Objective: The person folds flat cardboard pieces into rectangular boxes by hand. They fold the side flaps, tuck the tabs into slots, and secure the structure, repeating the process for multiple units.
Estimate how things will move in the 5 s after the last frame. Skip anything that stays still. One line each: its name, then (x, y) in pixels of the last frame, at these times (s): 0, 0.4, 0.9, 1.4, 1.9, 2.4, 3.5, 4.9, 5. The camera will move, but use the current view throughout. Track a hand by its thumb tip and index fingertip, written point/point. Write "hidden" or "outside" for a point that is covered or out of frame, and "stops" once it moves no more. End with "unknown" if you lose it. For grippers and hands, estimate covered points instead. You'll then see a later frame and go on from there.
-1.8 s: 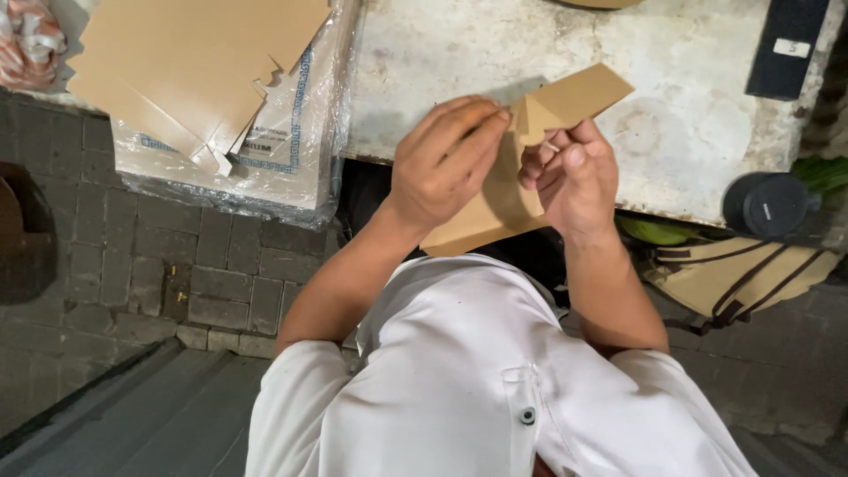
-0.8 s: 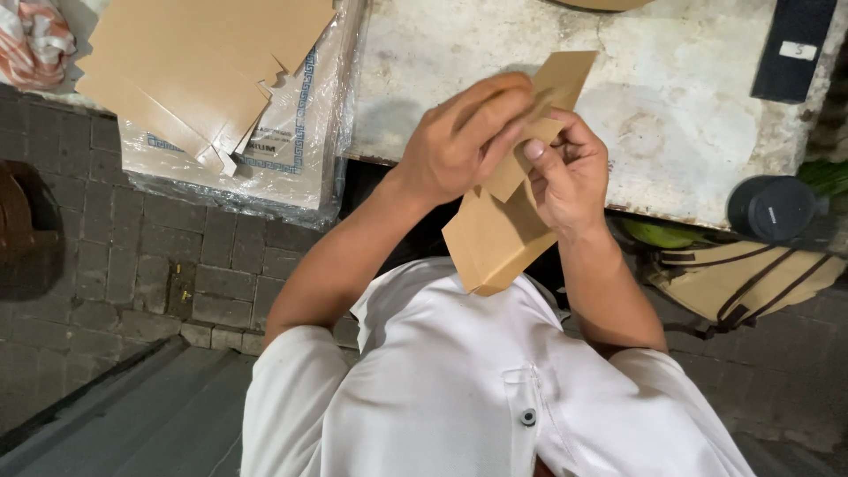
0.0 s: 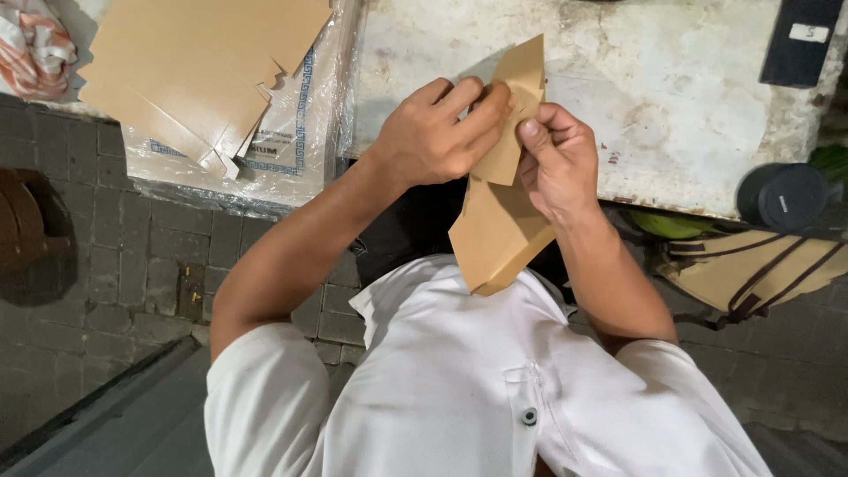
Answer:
brown cardboard folding box: (504, 172) (503, 174) (507, 174) (502, 170) (505, 169) (510, 148) (520, 143) (530, 137) (533, 134)
left hand: (506, 107)/(489, 111) (498, 120)/(492, 116) (501, 147)/(495, 143) (501, 131)/(507, 67) (524, 119)/(529, 99) (475, 76)/(467, 22) (494, 146)/(474, 155) (504, 166)/(511, 144) (502, 163)/(514, 138)
right hand: (523, 125)/(517, 112) (513, 131)/(520, 105) (522, 130)/(533, 101) (512, 125)/(522, 112) (535, 118)/(534, 124) (519, 120)/(525, 119) (521, 152)/(527, 141) (516, 162)/(526, 130) (519, 160)/(530, 126)

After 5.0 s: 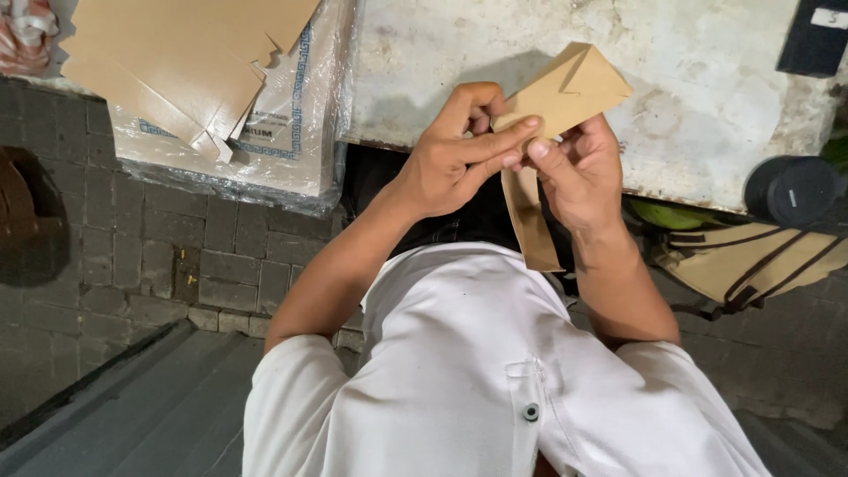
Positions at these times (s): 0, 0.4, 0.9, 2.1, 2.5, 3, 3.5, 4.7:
brown cardboard folding box: (550, 117) (517, 112) (461, 78) (442, 77) (444, 77) (435, 83) (421, 95) (421, 127)
left hand: (516, 147)/(531, 120) (512, 139)/(508, 38) (439, 70)/(388, 45) (514, 151)/(499, 77) (494, 119)/(498, 111) (497, 124)/(495, 124) (504, 125)/(499, 131) (508, 134)/(509, 135)
right hand: (534, 144)/(546, 108) (525, 148)/(495, 118) (496, 167)/(501, 173) (518, 149)/(546, 114) (489, 158)/(545, 119) (523, 130)/(527, 130) (531, 127)/(530, 124) (522, 126)/(522, 119)

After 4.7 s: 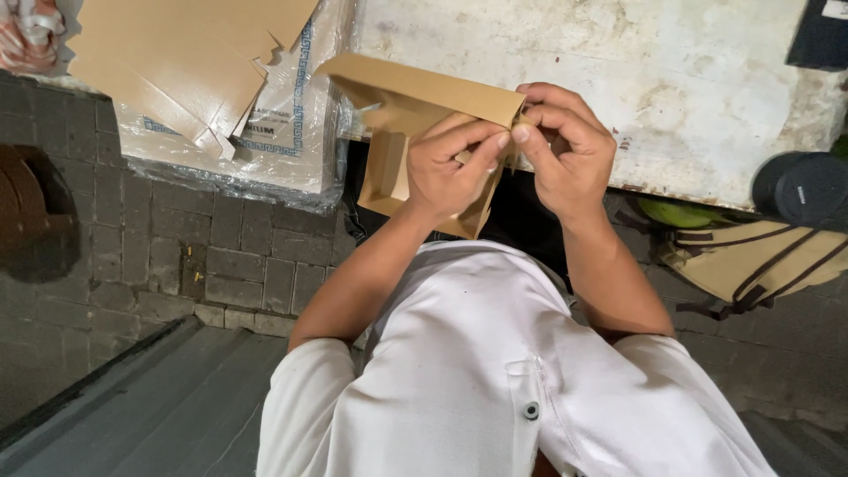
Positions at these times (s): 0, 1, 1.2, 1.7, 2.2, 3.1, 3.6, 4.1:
brown cardboard folding box: (417, 126) (461, 120) (478, 138) (524, 42) (573, 52) (588, 69) (527, 64) (494, 74)
left hand: (504, 133)/(505, 134) (440, 110)/(420, 101) (408, 88)/(394, 43) (497, 125)/(505, 96) (495, 122)/(495, 112) (509, 133)/(516, 124) (479, 104)/(477, 93) (419, 96)/(396, 64)
right hand: (518, 125)/(519, 118) (556, 115)/(557, 97) (583, 107)/(599, 90) (521, 119)/(536, 107) (516, 114)/(519, 117) (520, 122)/(537, 98) (491, 144)/(491, 88) (441, 171)/(457, 119)

